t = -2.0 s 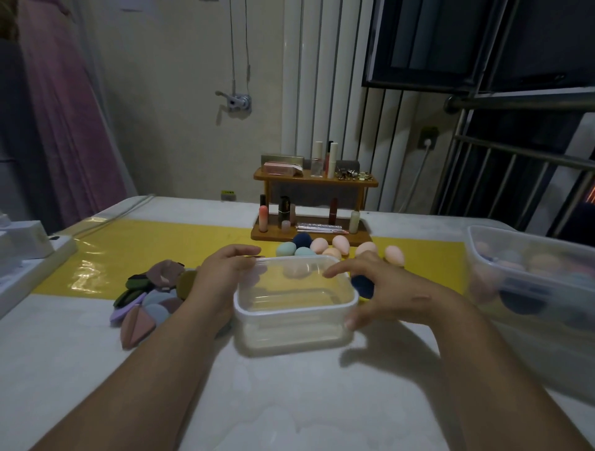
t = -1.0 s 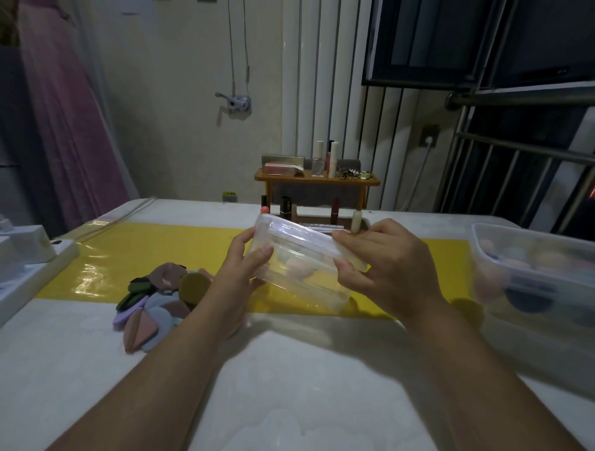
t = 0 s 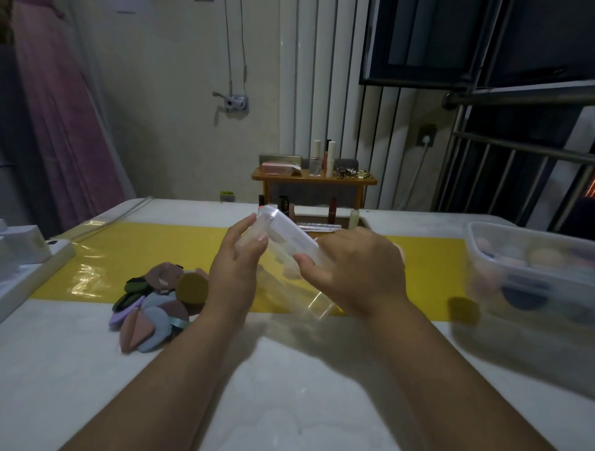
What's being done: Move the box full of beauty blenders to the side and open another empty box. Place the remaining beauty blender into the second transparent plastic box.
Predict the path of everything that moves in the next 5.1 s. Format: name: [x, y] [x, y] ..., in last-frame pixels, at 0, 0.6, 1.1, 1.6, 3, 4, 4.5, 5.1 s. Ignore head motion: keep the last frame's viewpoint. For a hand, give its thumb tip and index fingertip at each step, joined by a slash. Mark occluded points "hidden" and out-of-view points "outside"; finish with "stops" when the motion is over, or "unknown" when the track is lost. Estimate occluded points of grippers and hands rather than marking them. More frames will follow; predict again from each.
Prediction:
small clear plastic box with hinged lid: [293, 263] [299, 267] [300, 267] [303, 274] [299, 295] [287, 303] stops
navy blue beauty blender: hidden hidden hidden hidden [360, 230] [264, 291] [254, 299] [251, 301]
left hand: [262, 234]/[258, 212] [269, 228]/[272, 211] [272, 230]/[273, 211] [258, 253]/[273, 220] [260, 281]/[265, 227] [244, 268]/[254, 238] [234, 270]/[250, 243] [234, 270]/[250, 243]
right hand: [300, 249]/[322, 258] [290, 229]/[311, 239] [306, 219]/[318, 247] [354, 223]/[354, 228] [351, 222]/[367, 205] [264, 285]/[268, 271] [260, 293]/[264, 287] [265, 303]/[254, 291]

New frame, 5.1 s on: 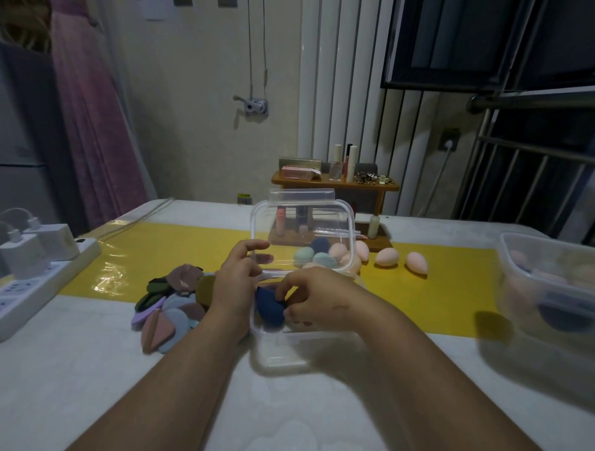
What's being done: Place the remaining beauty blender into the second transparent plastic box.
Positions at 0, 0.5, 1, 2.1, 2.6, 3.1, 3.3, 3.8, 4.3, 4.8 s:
small clear plastic box with hinged lid: [307, 314] [308, 313] [308, 310] [306, 307] [306, 308] [305, 309] [305, 310] [304, 309] [300, 306] [289, 303]
navy blue beauty blender: [270, 306] [273, 304] [257, 301] stops
peach beauty blender: [351, 264] [351, 264] hidden [364, 265] [324, 254] [293, 301] [290, 302] [290, 302] [278, 298] [278, 298]
left hand: [253, 275]/[270, 248] [255, 276]/[270, 247] [254, 275]/[267, 244] [251, 276]/[264, 245] [251, 275]/[264, 244] [251, 276]/[265, 244] [252, 276]/[264, 244] [251, 274]/[265, 245] [244, 272]/[258, 243] [233, 271]/[244, 241]
right hand: [284, 309]/[273, 297] [291, 292]/[278, 287] [341, 249]/[332, 247] [358, 279]/[362, 251] [318, 254]/[325, 242] [292, 293]/[300, 284] [289, 293]/[295, 284] [294, 294]/[297, 277] [354, 251]/[346, 250] [329, 278]/[319, 260]

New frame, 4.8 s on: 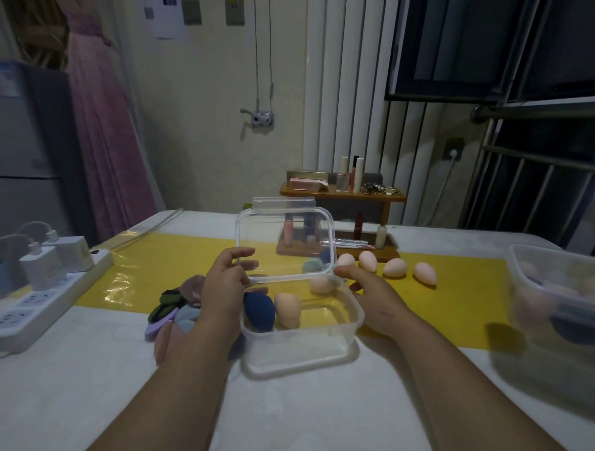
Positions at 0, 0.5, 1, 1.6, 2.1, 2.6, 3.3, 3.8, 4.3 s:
pale pink beauty blender: [323, 285] [337, 288] [361, 264] [324, 305] stops
mint green beauty blender: [331, 272] [331, 272] [331, 272] [331, 272] [331, 272] [331, 272] [332, 274] [354, 272] [348, 266]
left hand: [244, 282]/[255, 252] [246, 283]/[258, 253] [252, 284]/[265, 255] [253, 283]/[267, 255] [256, 284]/[268, 255] [253, 285]/[267, 255] [242, 283]/[255, 254] [244, 284]/[258, 254] [248, 284]/[261, 254]
right hand: [338, 289]/[328, 271] [337, 288]/[344, 286] [356, 267]/[357, 253] [321, 297]/[328, 288] [317, 300]/[321, 286] [350, 266]/[342, 260] [317, 295]/[326, 279] [351, 277]/[357, 266] [351, 261]/[347, 246]

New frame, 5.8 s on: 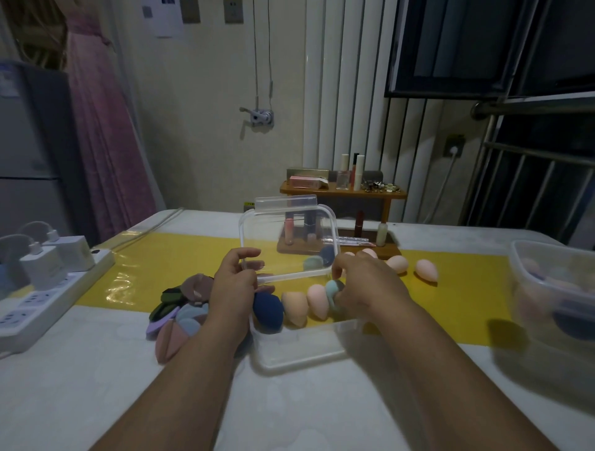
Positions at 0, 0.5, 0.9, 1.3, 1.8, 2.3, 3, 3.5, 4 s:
pale pink beauty blender: [426, 271] [426, 271] [426, 271] [426, 271] [420, 268] [400, 254] [289, 313] [276, 325] [276, 325]
right hand: [341, 288]/[333, 273] [342, 296]/[334, 283] [343, 290]/[339, 279] [391, 267]/[384, 263] [413, 285]/[429, 258] [394, 254]/[403, 239] [285, 300]/[287, 295] [271, 322]/[284, 311] [283, 320]/[283, 311]

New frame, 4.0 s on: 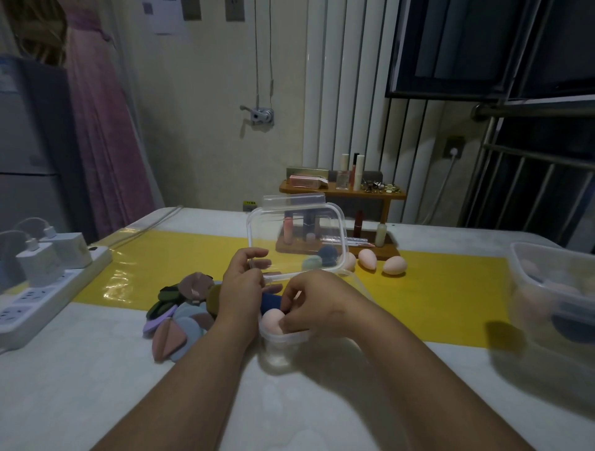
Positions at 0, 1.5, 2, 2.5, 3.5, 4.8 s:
peachy pink beauty blender: [394, 266] [390, 266] [389, 275] [356, 252] [298, 318] [299, 317]
right hand: [281, 319]/[281, 311] [388, 287]/[393, 253] [390, 288]/[392, 272] [360, 248]/[371, 240] [301, 314]/[295, 310] [318, 272]/[314, 274]

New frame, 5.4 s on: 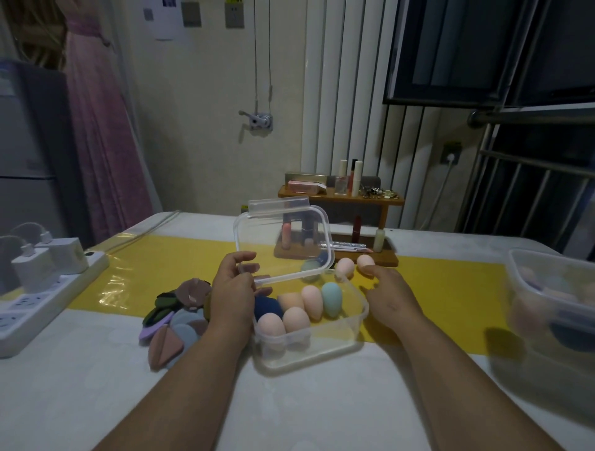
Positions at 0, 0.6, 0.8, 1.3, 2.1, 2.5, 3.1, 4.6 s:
pale pink beauty blender: [366, 265] [365, 266] [374, 262] [335, 271] [316, 316] stops
pale pink beauty blender: [345, 268] [345, 268] [345, 268] [345, 268] [345, 268] [345, 268] hidden [352, 256]
right hand: [368, 288]/[363, 265] [367, 282]/[363, 262] [370, 267]/[376, 264] [328, 270]/[326, 265] [314, 308]/[315, 302] [317, 307]/[312, 304] [329, 281]/[321, 281] [350, 259]/[351, 240]

